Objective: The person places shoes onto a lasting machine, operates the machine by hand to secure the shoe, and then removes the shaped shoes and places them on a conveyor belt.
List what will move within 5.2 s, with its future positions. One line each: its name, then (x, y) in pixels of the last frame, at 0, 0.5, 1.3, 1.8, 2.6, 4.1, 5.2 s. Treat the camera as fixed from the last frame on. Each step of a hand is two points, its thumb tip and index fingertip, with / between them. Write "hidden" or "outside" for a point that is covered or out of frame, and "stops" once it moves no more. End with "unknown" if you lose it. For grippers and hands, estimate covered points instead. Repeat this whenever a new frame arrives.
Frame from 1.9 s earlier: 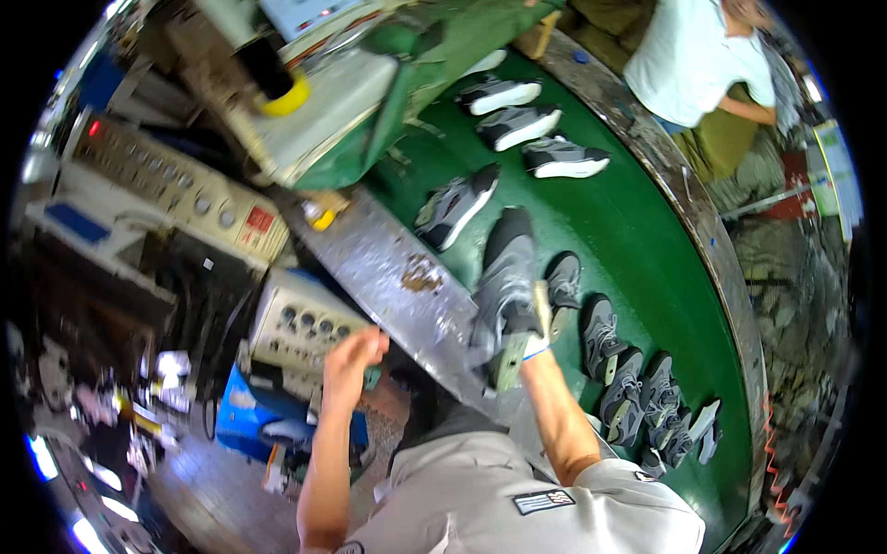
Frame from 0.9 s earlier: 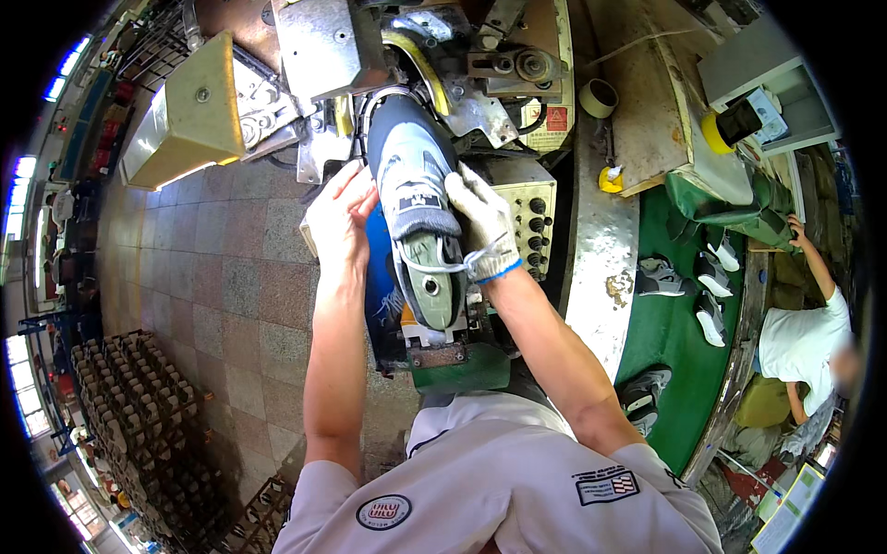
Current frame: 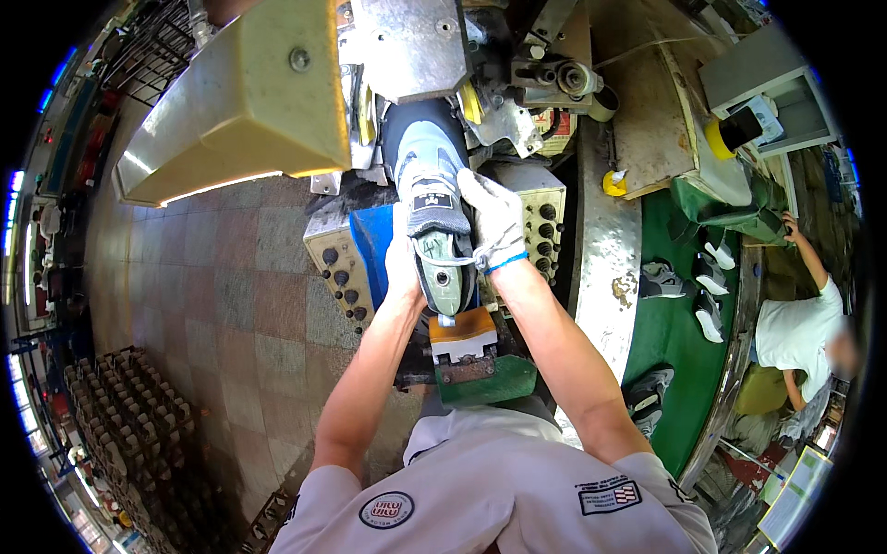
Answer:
gray sneaker on a green last: (430, 202) (431, 201) (438, 220) (438, 220) (438, 220) hidden hidden
gray sneaker on a green last: hidden hidden (426, 289) (408, 337) (629, 412) (640, 375) (644, 384)
left hand: (394, 210)/(427, 200) (394, 211)/(428, 205) (442, 307)/(403, 293) (414, 340)/(391, 321) (653, 304)/(642, 325) (673, 327)/(661, 331) (687, 337)/(673, 351)
right hand: (463, 172)/(453, 172) (467, 178)/(449, 192) (614, 325)/(595, 314) (613, 312)/(602, 296) (647, 414)/(642, 342) (690, 326)/(677, 305) (671, 370)/(670, 344)

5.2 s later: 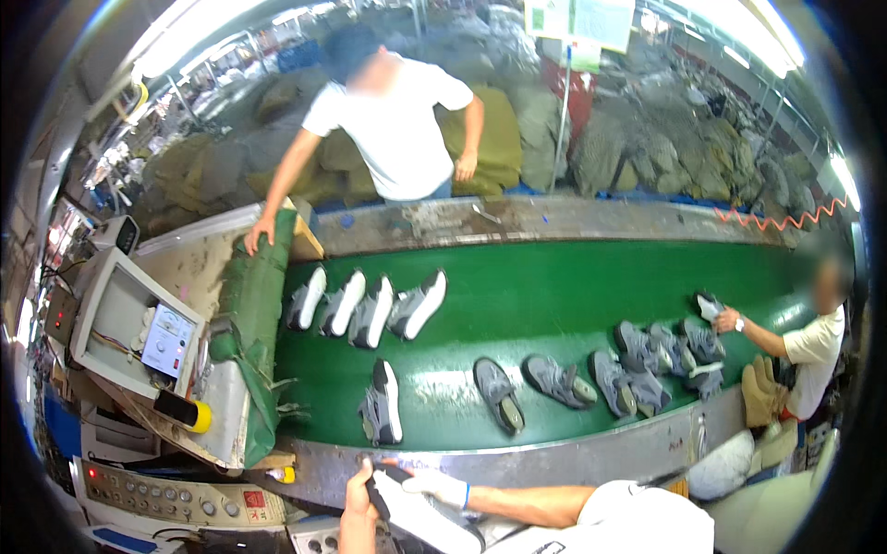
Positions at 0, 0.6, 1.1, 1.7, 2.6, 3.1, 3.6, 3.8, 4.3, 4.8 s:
gray sneaker on a green last: (423, 512) (529, 396) (521, 380) stops
gray sneaker on a green last: (381, 403) (381, 403) (394, 408) outside outside outside outside outside outside outside
left hand: (371, 460)/(395, 462) (403, 479)/(411, 480) (440, 544)/(448, 544) outside outside outside outside outside outside outside
right hand: (403, 486)/(387, 468) (493, 377)/(508, 370) (384, 405)/(416, 390) outside outside outside outside stops

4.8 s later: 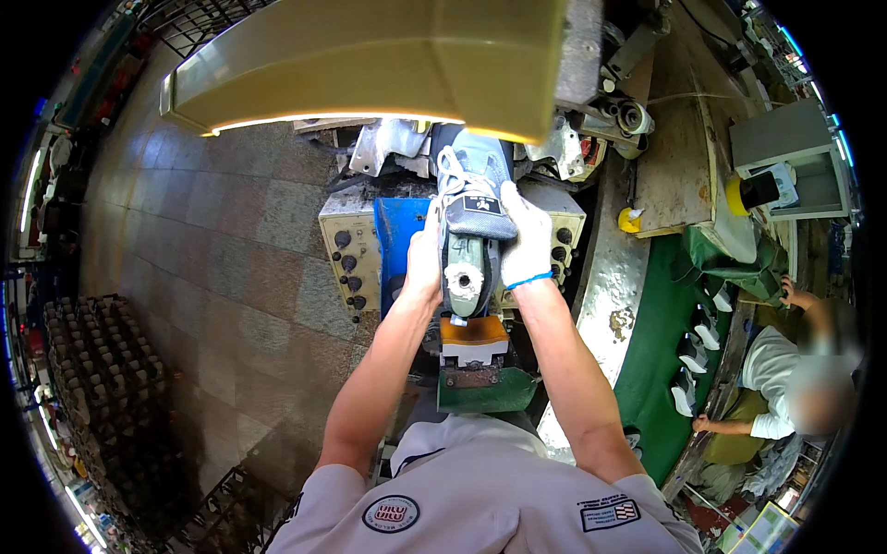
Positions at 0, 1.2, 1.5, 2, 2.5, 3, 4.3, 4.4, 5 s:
gray sneaker on a green last: hidden hidden (425, 309) (423, 323) (473, 410) (643, 405) hidden hidden (631, 424)
gray sneaker on a green last: (683, 392) (683, 392) (683, 392) (683, 392) (683, 392) (683, 392) (675, 412) (670, 406) (530, 294)
left hand: (433, 207)/(463, 211) (433, 207)/(455, 231) (427, 318)/(406, 316) (434, 344)/(421, 335) (430, 403)/(446, 372) (644, 357)/(638, 362) (610, 373)/(600, 370) (626, 368)/(616, 362) (480, 232)/(469, 241)
right hand: (509, 187)/(493, 186) (513, 188)/(492, 193) (609, 281)/(581, 262) (590, 309)/(581, 288) (554, 361)/(500, 334) (685, 385)/(658, 359) (673, 424)/(670, 403) (665, 420)/(659, 397) (558, 262)/(539, 250)

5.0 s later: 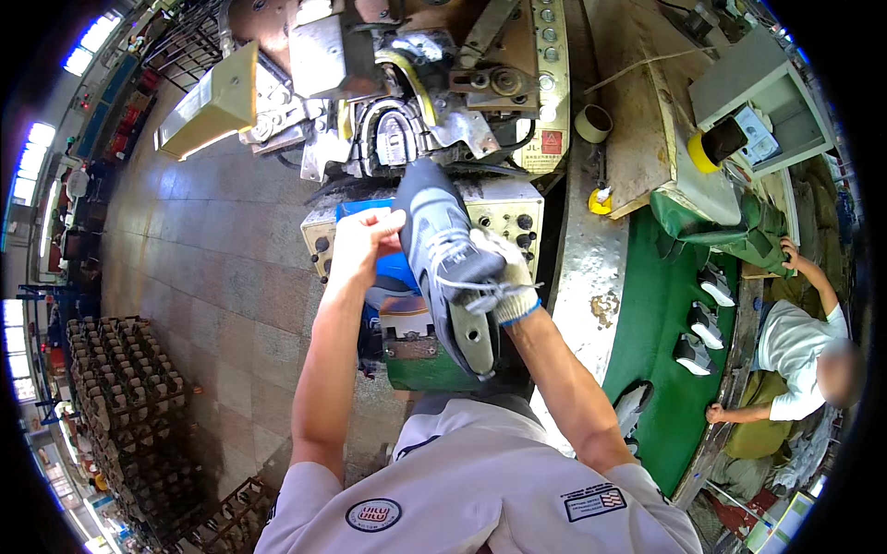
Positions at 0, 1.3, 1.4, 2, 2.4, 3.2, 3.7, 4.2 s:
gray sneaker on a green last: hidden hidden hidden hidden hidden hidden (402, 300) (326, 351)
gray sneaker on a green last: (449, 263) (403, 198) (399, 200) (391, 197) (391, 195) (401, 205) stops
left hand: (403, 215)/(394, 224) (372, 197)/(410, 197) (365, 189)/(402, 196) (359, 192)/(395, 191) (362, 191)/(396, 192) (354, 216)/(381, 229) (421, 311)/(408, 319) (329, 376)/(321, 352)
right hand: (482, 234)/(466, 226) (435, 171)/(433, 164) (433, 170)/(433, 165) (425, 175)/(418, 176) (424, 174)/(415, 177) (469, 183)/(451, 194) (549, 301)/(538, 294) (514, 302)/(505, 283)

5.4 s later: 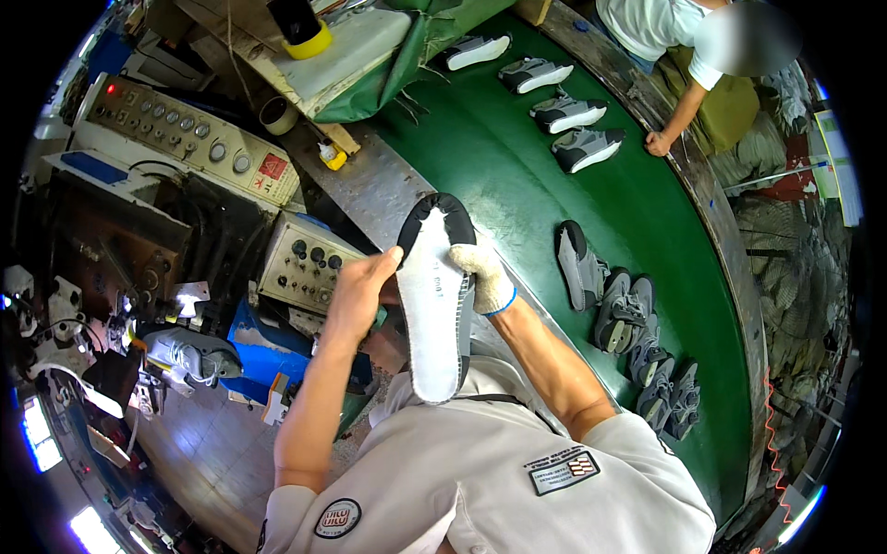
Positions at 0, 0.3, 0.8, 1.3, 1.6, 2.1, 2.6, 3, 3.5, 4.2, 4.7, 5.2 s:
gray sneaker on a green last: (437, 296) (461, 303) (527, 328) (550, 303) (610, 241) (615, 271) (615, 271) hidden hidden hidden hidden hidden
gray sneaker on a green last: (588, 148) (588, 148) (588, 148) (588, 148) (588, 148) (583, 154) (495, 225) (273, 340) (203, 368) (182, 366) (186, 361) (189, 362)
left hand: (399, 255)/(406, 263) (461, 203)/(479, 231) (520, 239)/(519, 250) (541, 213)/(534, 222) (446, 252)/(443, 262) (405, 311)/(407, 318) (356, 270)/(363, 269) (232, 327)/(248, 317) (188, 372)/(187, 368) (197, 367)/(201, 349) (205, 362)/(208, 344) (211, 365)/(228, 351)
right hand: (455, 252)/(432, 232) (475, 274)/(442, 224) (508, 284)/(484, 230) (554, 251)/(543, 246) (596, 232)/(607, 241) (561, 152)/(592, 173) (525, 238)/(487, 233) (282, 299)/(279, 310) (196, 335)/(208, 324) (184, 329)/(188, 332) (196, 321)/(205, 331) (200, 316)/(218, 325)

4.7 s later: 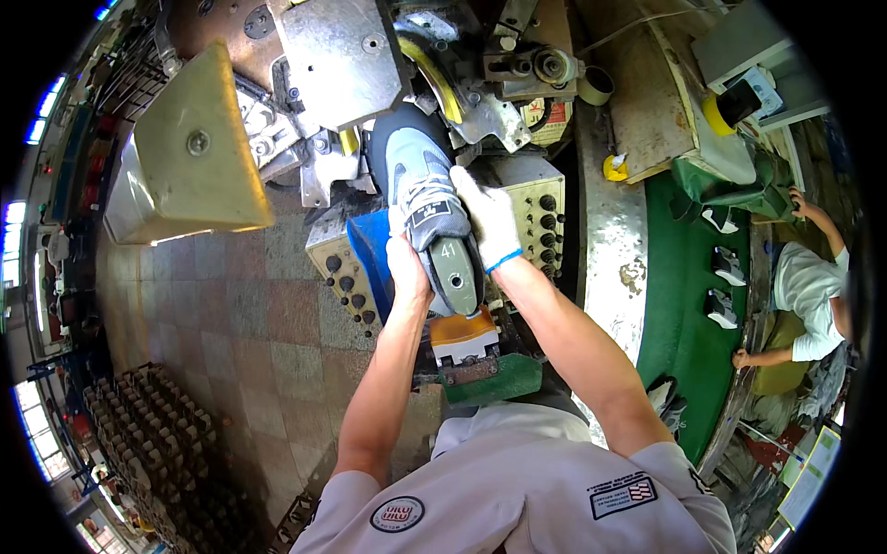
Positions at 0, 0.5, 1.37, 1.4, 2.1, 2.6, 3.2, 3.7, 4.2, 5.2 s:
gray sneaker on a green last: hidden hidden (417, 300) (416, 299) (537, 378) (664, 379) stops
gray sneaker on a green last: (428, 211) (421, 213) (425, 228) (425, 228) (425, 228) (425, 228) hidden hidden hidden hidden
gray sneaker on a green last: (721, 309) (721, 309) (721, 309) (721, 309) (721, 309) (721, 309) (712, 313) (640, 301) (474, 268) (424, 217)
left hand: (400, 218)/(422, 203) (389, 222)/(416, 225) (422, 295)/(400, 297) (421, 294)/(398, 298) (516, 374)/(503, 352) (384, 220)/(357, 209) (372, 305)/(353, 296) (594, 240)/(588, 232) (401, 220)/(401, 218) (380, 210)/(424, 202)
right hand: (456, 175)/(446, 192) (469, 176)/(460, 200) (613, 279)/(594, 275) (611, 278)/(594, 274) (576, 327)/(523, 319) (677, 343)/(678, 353) (707, 309)/(702, 310) (645, 295)/(627, 288) (507, 237)/(490, 217) (458, 190)/(444, 185)

